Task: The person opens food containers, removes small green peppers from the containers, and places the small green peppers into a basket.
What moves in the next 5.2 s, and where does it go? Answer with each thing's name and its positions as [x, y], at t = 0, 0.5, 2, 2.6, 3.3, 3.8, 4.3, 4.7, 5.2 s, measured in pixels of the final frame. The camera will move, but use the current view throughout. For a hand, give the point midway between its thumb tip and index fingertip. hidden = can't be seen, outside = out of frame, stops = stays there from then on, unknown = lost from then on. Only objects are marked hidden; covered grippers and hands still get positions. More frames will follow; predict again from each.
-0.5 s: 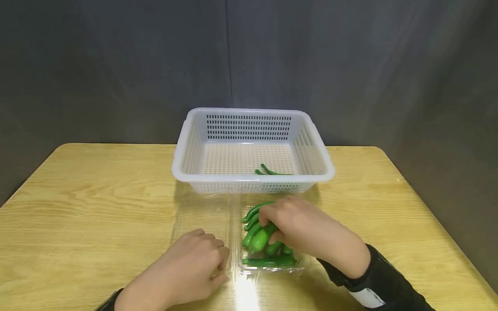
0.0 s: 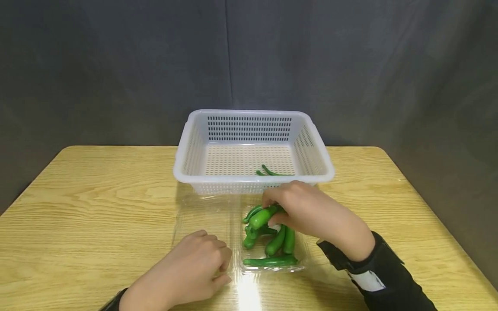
pair of small green peppers with tangled stems: [266, 215] [265, 200] [298, 140] [304, 141] [297, 152] [287, 157] [283, 160] [281, 162] [273, 165]
right hand: [269, 215] [268, 202] [299, 141] [306, 141] [296, 152] [287, 158] [283, 161] stops

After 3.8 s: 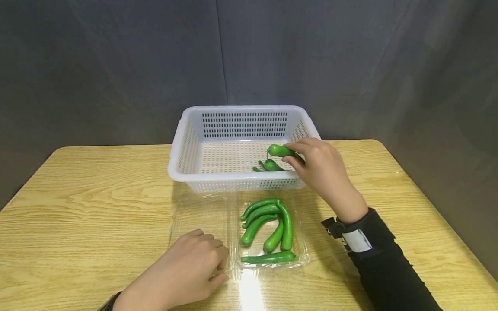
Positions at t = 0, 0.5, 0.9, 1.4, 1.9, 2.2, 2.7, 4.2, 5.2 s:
pair of small green peppers with tangled stems: [284, 153] [279, 156] [278, 158] [269, 162] [248, 169] stops
right hand: [284, 154] [280, 157] [280, 159] [278, 158] [278, 158] [277, 158] [271, 162] [266, 215] [270, 230]

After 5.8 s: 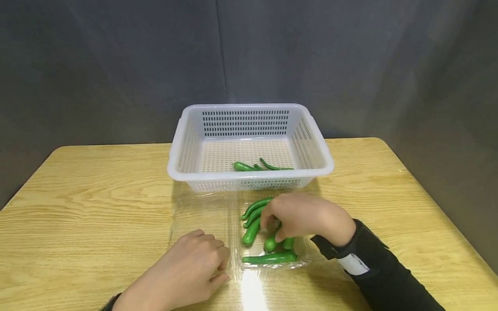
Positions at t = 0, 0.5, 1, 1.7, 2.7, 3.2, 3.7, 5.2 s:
small plump green pepper: [273, 238] [274, 239] [272, 241] [271, 236] [260, 218] [260, 209] [262, 191] [280, 162]
right hand: [273, 232] [273, 238] [272, 239] [271, 236] [258, 220] [255, 209] [256, 191] [279, 163]

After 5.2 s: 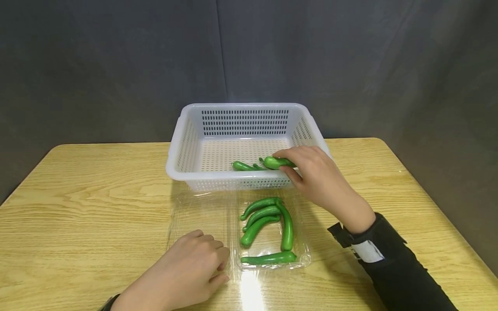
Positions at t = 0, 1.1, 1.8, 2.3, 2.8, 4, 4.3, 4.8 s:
right hand: [278, 163] [282, 163] [282, 162] [283, 162] [284, 160] [258, 205] [256, 215] [258, 232]

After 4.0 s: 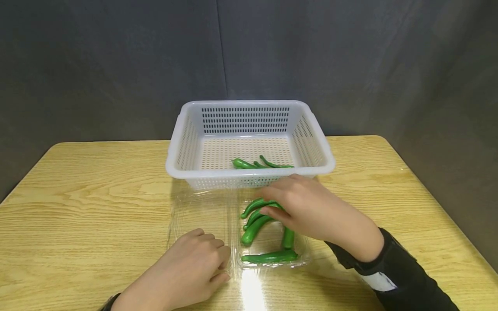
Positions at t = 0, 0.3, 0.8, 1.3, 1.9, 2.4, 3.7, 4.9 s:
right hand: [259, 204] [257, 213] [259, 231] [266, 239] [269, 246] [275, 247] [283, 250] [284, 254]

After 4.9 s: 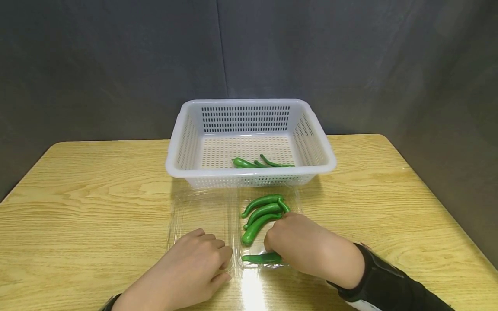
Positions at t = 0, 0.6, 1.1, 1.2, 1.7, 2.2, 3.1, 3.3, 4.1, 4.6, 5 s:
small slender green pepper: [269, 258] [270, 259] [273, 259] [273, 259] [272, 245] [266, 228] [252, 188] [253, 181] [265, 159] [271, 155] [276, 155]
right hand: [284, 254] [280, 251] [277, 251] [275, 251] [277, 243] [270, 229] [256, 186] [257, 179] [271, 160] [278, 156] [283, 155]

